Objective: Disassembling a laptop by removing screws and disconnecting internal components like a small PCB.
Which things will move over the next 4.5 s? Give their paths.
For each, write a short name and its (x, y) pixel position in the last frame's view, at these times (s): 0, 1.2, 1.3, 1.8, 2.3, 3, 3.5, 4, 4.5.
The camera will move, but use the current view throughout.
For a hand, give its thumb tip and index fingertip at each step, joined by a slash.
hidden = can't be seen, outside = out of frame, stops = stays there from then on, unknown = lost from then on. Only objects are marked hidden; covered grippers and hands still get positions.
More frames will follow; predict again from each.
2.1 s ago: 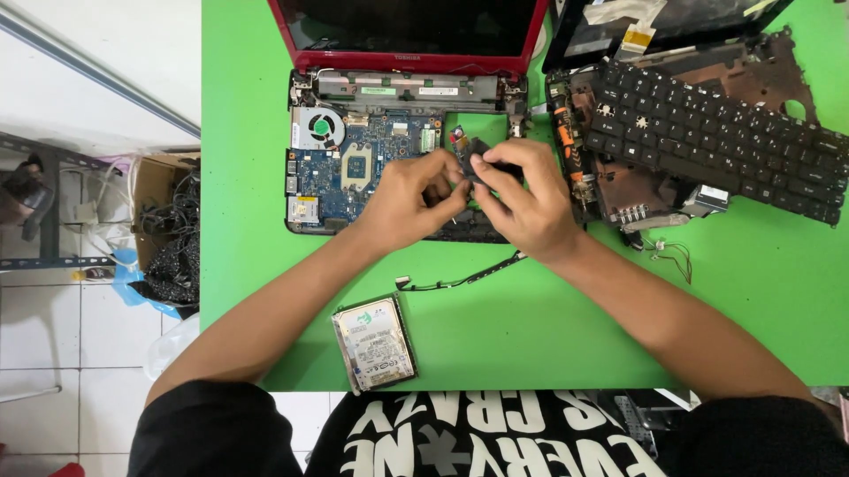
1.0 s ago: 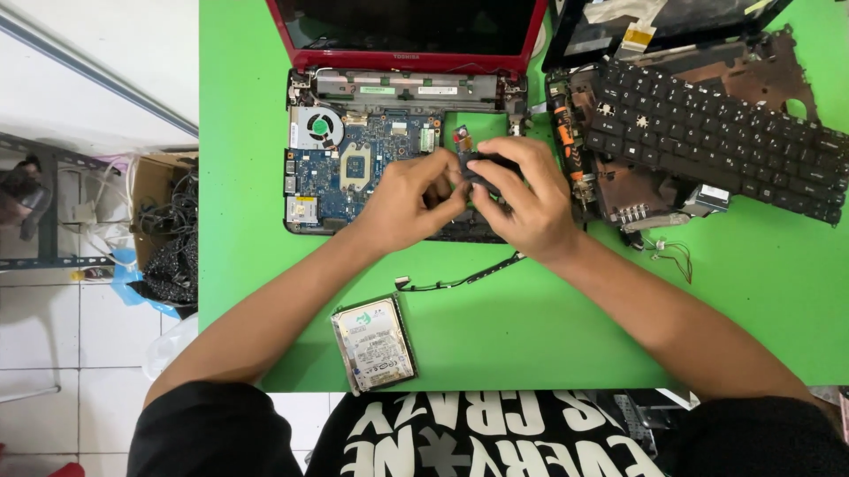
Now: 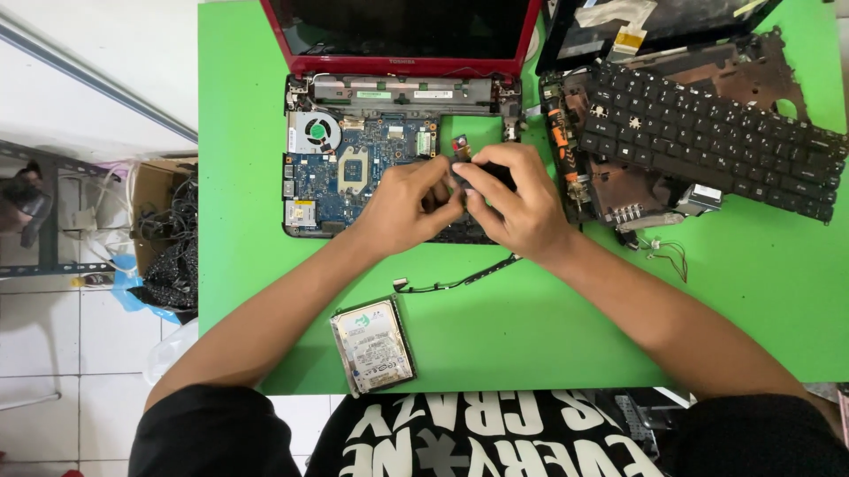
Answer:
small blue USB circuit board with cable: (460, 164) (465, 165) (466, 166) (448, 146) (451, 152) (458, 167) (459, 158) (455, 149) (459, 157)
black cleaning pad: (490, 176) (497, 184) (501, 187) (503, 189) (507, 180) (494, 179) (494, 178) (497, 173) (504, 162)
left hand: (464, 192)/(457, 190) (467, 191)/(459, 185) (468, 195)/(459, 187) (454, 169)/(442, 171) (455, 164)/(451, 145) (466, 179)/(465, 161) (463, 176)/(462, 153) (454, 169)/(452, 149) (455, 173)/(457, 152)
right hand: (475, 181)/(459, 168) (486, 164)/(470, 160) (485, 166)/(476, 158) (515, 167)/(491, 161) (486, 173)/(490, 155) (475, 165)/(477, 152) (484, 165)/(473, 149) (492, 169)/(480, 150) (493, 157)/(491, 141)

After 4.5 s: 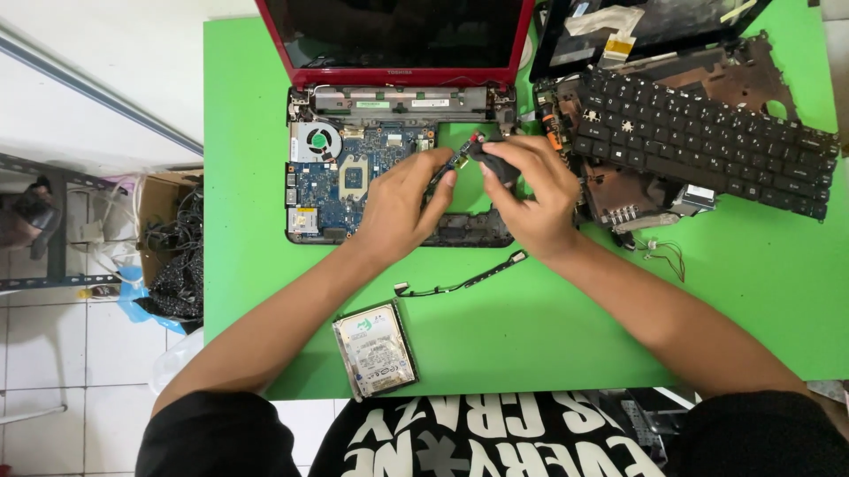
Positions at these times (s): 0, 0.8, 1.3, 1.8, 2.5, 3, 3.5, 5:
black cleaning pad: (499, 166) (516, 169) (516, 167) (517, 168) (518, 169) (505, 174) (491, 190) (508, 173)
left hand: (452, 177)/(454, 157) (458, 182)/(460, 160) (458, 180)/(460, 160) (459, 180)/(462, 160) (458, 181)/(460, 161) (454, 183)/(456, 164) (441, 174)/(451, 160) (450, 181)/(454, 182)
right hand: (488, 160)/(485, 145) (500, 159)/(506, 150) (501, 152)/(495, 144) (500, 155)/(498, 145) (502, 154)/(499, 146) (492, 162)/(486, 154) (470, 183)/(469, 173) (493, 164)/(488, 156)

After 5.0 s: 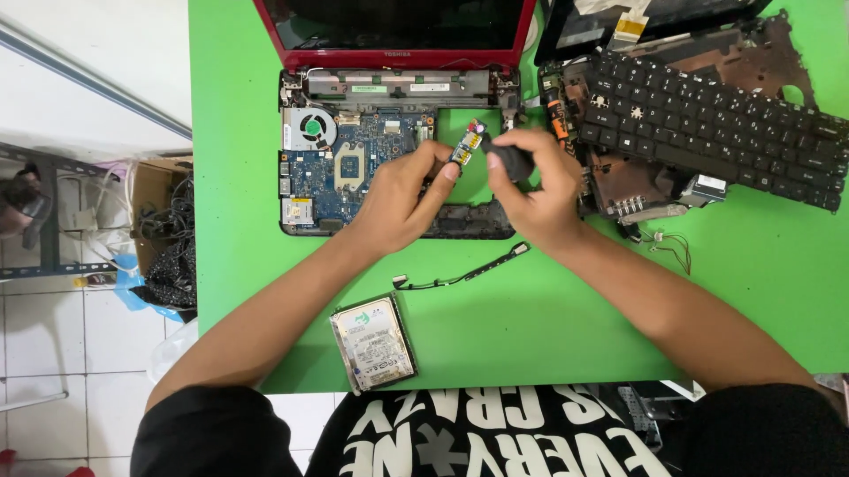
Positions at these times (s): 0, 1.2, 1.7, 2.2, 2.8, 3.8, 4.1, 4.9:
small blue USB circuit board with cable: (460, 154) (452, 156) (503, 115) (478, 151) (477, 129) (481, 124) (466, 118) (477, 133)
black cleaning pad: (512, 162) (504, 187) (565, 143) (540, 147) (515, 144) (492, 175) (479, 185) (490, 179)
left hand: (451, 170)/(456, 171) (432, 142)/(459, 107) (455, 173)/(441, 106) (446, 163)/(453, 139) (447, 154)/(439, 120) (448, 178)/(465, 137) (445, 181)/(461, 134) (452, 197)/(468, 142)
right hand: (497, 152)/(492, 144) (474, 181)/(491, 171) (547, 130)/(549, 123) (522, 141)/(527, 133) (513, 140)/(512, 109) (479, 164)/(473, 145) (464, 179)/(456, 158) (471, 171)/(475, 145)

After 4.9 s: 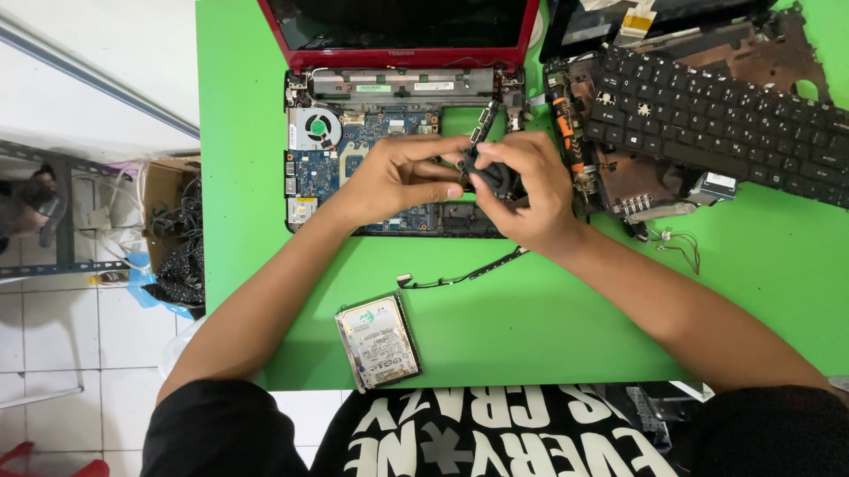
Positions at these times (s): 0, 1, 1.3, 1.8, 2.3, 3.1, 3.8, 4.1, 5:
small blue USB circuit board with cable: (482, 131) (488, 143) (487, 142) (483, 136) (482, 134) (479, 140) (474, 127) (464, 142) (457, 142)
black cleaning pad: (495, 178) (520, 156) (514, 166) (516, 155) (514, 156) (528, 151) (520, 156) (520, 162) (508, 175)
left hand: (457, 196)/(473, 141) (461, 192)/(478, 149) (459, 189)/(477, 148) (454, 180)/(473, 141) (450, 172)/(471, 140) (444, 165)/(468, 138) (424, 140)/(453, 124) (423, 136)/(449, 129) (417, 130)/(442, 132)
right hand: (476, 170)/(480, 144) (508, 147)/(507, 134) (498, 157)/(495, 144) (504, 142)/(500, 128) (500, 145)/(501, 127) (517, 134)/(515, 118) (509, 142)/(506, 127) (513, 153)/(509, 135) (493, 170)/(511, 137)

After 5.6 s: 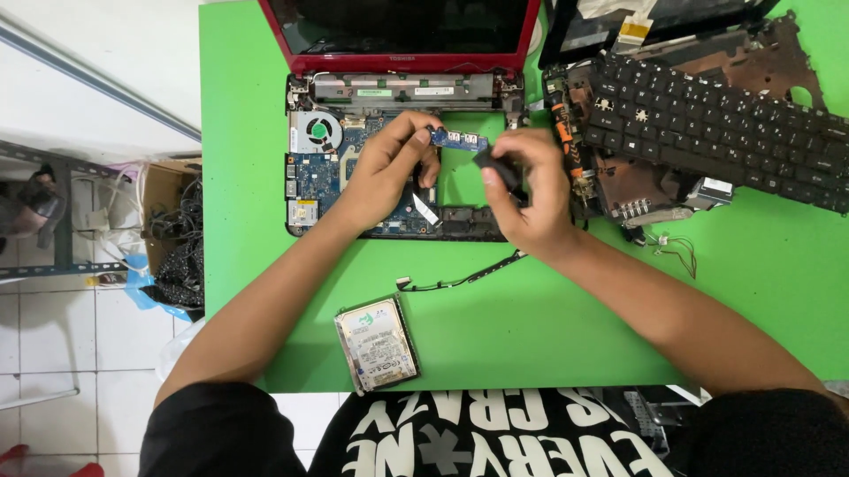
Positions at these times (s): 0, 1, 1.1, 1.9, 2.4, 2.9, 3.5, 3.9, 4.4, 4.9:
small blue USB circuit board with cable: (459, 140) (461, 132) (456, 132) (478, 150) (471, 152) stops
black cleaning pad: (501, 172) (517, 148) (517, 149) (493, 195) (491, 193) (482, 201) (494, 200) (483, 207) stops
left hand: (419, 132)/(443, 131) (442, 153)/(448, 122) (444, 157)/(442, 112) (460, 174)/(464, 156) (458, 173)/(460, 157) (452, 184)/(450, 151) stops
right hand: (489, 169)/(496, 147) (510, 144)/(521, 124) (512, 144)/(521, 126) (470, 183)/(465, 180) (469, 181)/(467, 176) (453, 190)/(452, 185) (468, 184)/(468, 180) (454, 193)/(454, 191) stops

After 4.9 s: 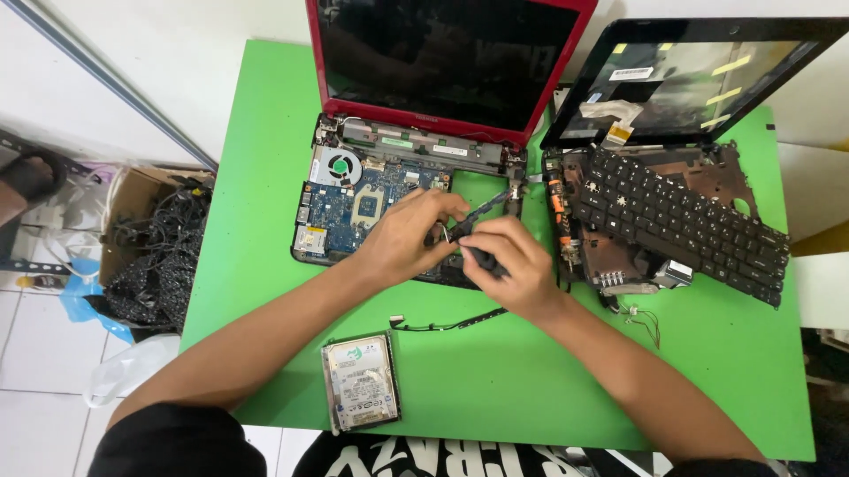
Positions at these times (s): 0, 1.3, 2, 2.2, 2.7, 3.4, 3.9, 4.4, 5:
black cleaning pad: (487, 261) (516, 233) (495, 249) (522, 219) (523, 222) (492, 243) (503, 245) (499, 250) (496, 251)
right hand: (461, 247)/(461, 240) (502, 216)/(499, 211) (478, 230)/(475, 229) (512, 203)/(508, 199) (513, 205)/(507, 200) (475, 233)/(471, 221) (483, 231)/(475, 218) (475, 236)/(475, 221) (471, 235)/(473, 219)

